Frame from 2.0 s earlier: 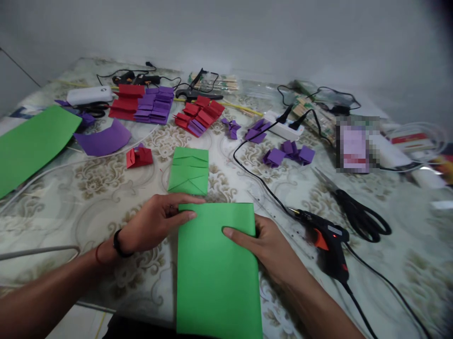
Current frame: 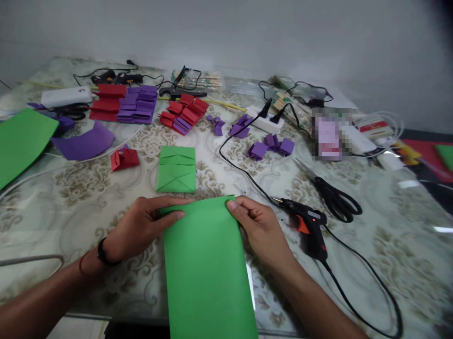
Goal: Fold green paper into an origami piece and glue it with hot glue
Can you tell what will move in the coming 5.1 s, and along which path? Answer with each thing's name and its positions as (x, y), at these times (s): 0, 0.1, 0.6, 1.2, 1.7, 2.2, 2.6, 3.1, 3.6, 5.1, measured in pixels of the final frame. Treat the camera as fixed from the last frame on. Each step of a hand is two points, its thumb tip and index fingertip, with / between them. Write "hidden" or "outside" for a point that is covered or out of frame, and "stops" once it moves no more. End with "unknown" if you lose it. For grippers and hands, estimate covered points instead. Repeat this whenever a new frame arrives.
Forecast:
green rectangular paper sheet: (207, 266) (206, 267) (206, 266) (201, 256) (200, 246) (207, 218) (204, 212) (203, 202) (204, 196) (195, 178)
left hand: (186, 213)/(193, 203) (186, 214)/(193, 204) (186, 213)/(193, 203) (178, 203)/(185, 194) (177, 196)/(178, 176) (182, 213)/(162, 225) (182, 214)/(162, 226) (179, 211)/(159, 222) (177, 211)/(158, 221) (173, 198)/(166, 209)
right hand: (224, 202)/(231, 220) (226, 200)/(229, 217) (227, 200)/(227, 216) (220, 206)/(221, 225) (215, 214)/(216, 227) (228, 200)/(225, 206) (225, 203)/(225, 210) (225, 203)/(224, 210) (224, 206)/(227, 215) (218, 210)/(225, 222)

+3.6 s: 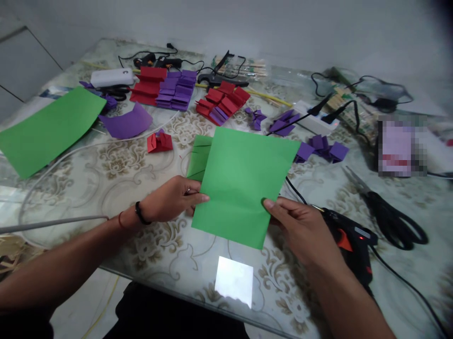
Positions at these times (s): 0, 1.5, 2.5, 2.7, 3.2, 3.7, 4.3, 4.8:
green rectangular paper sheet: (240, 187) (234, 167) (238, 169) (244, 200) (240, 222) (233, 219) stops
left hand: (210, 198)/(189, 204) (208, 184)/(198, 194) unknown
right hand: (261, 201)/(261, 212) (257, 203)/(258, 218) (262, 200)/(259, 208) (273, 195)/(265, 186) (290, 203)/(278, 207) (279, 203)/(277, 214) stops

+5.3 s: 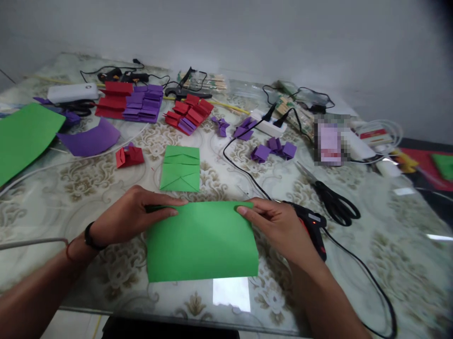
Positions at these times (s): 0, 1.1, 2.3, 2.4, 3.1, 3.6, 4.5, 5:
green rectangular paper sheet: (202, 238) (200, 247) (195, 206) (195, 204) (204, 197) (209, 194) (206, 176) (208, 174)
left hand: (177, 211)/(187, 203) (182, 217)/(193, 199) (171, 191)/(176, 173) (170, 189)/(173, 170) (178, 198)/(180, 167) (179, 199)/(179, 165) (183, 202)/(175, 212) unknown
right hand: (235, 208)/(239, 220) (233, 210)/(227, 205) (241, 194)/(236, 203) (243, 192)/(241, 205) (228, 199)/(234, 216) (230, 201)/(233, 216) (220, 208)/(225, 225) (221, 208)/(228, 223)

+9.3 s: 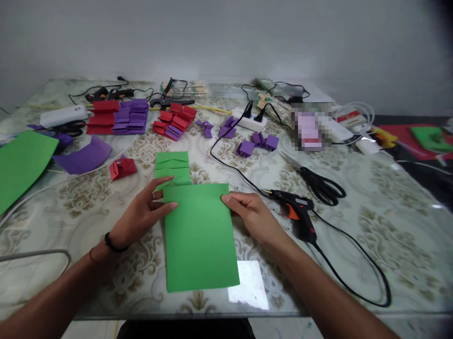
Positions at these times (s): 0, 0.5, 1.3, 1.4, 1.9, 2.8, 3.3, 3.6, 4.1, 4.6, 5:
green rectangular paper sheet: (200, 234) (200, 246) (205, 255) (205, 260) (189, 268) (169, 231) (188, 249) (190, 264) (186, 274) (175, 256) (184, 252)
left hand: (179, 205)/(178, 187) (179, 206)/(182, 199) (178, 214)/(181, 202) (180, 218)/(184, 207) (174, 205)/(174, 211) (140, 185)/(138, 190) (160, 199)/(156, 206) (171, 219)/(175, 217) (176, 231)/(176, 235) (164, 219)/(162, 225) (171, 217)/(170, 223)
right hand: (219, 196)/(229, 214) (219, 197)/(232, 213) (216, 198)/(218, 205) (210, 205)/(213, 211) (177, 214)/(181, 218) (252, 224)/(257, 230) (192, 208)/(191, 212) (190, 224)/(187, 226) (185, 233)/(181, 234) (245, 213)/(245, 220) (193, 215)/(190, 218)

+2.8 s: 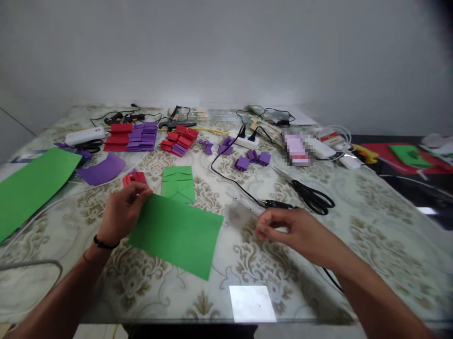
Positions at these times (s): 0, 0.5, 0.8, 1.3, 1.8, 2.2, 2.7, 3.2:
green rectangular paper sheet: (177, 234) (194, 250) (196, 265) (192, 275) (182, 258) (190, 254) (187, 273) (201, 259)
left hand: (153, 193)/(150, 197) (170, 204)/(165, 211) (179, 222)/(182, 222) (183, 235)/(183, 239) (172, 223)/(171, 229) (179, 222)/(177, 227) (182, 231)/(185, 236) (167, 224)/(169, 228)
right hand: (250, 227)/(255, 234) (197, 214)/(196, 217) (195, 229)/(193, 231) (190, 238)/(187, 238) (244, 219)/(244, 225) (198, 221)/(195, 223) (189, 233)/(189, 233) (214, 226)/(211, 231)

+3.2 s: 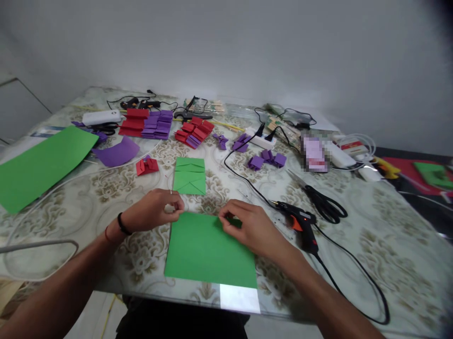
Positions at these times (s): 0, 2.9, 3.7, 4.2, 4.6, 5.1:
green rectangular paper sheet: (210, 249) hidden hidden hidden (196, 208) (209, 219)

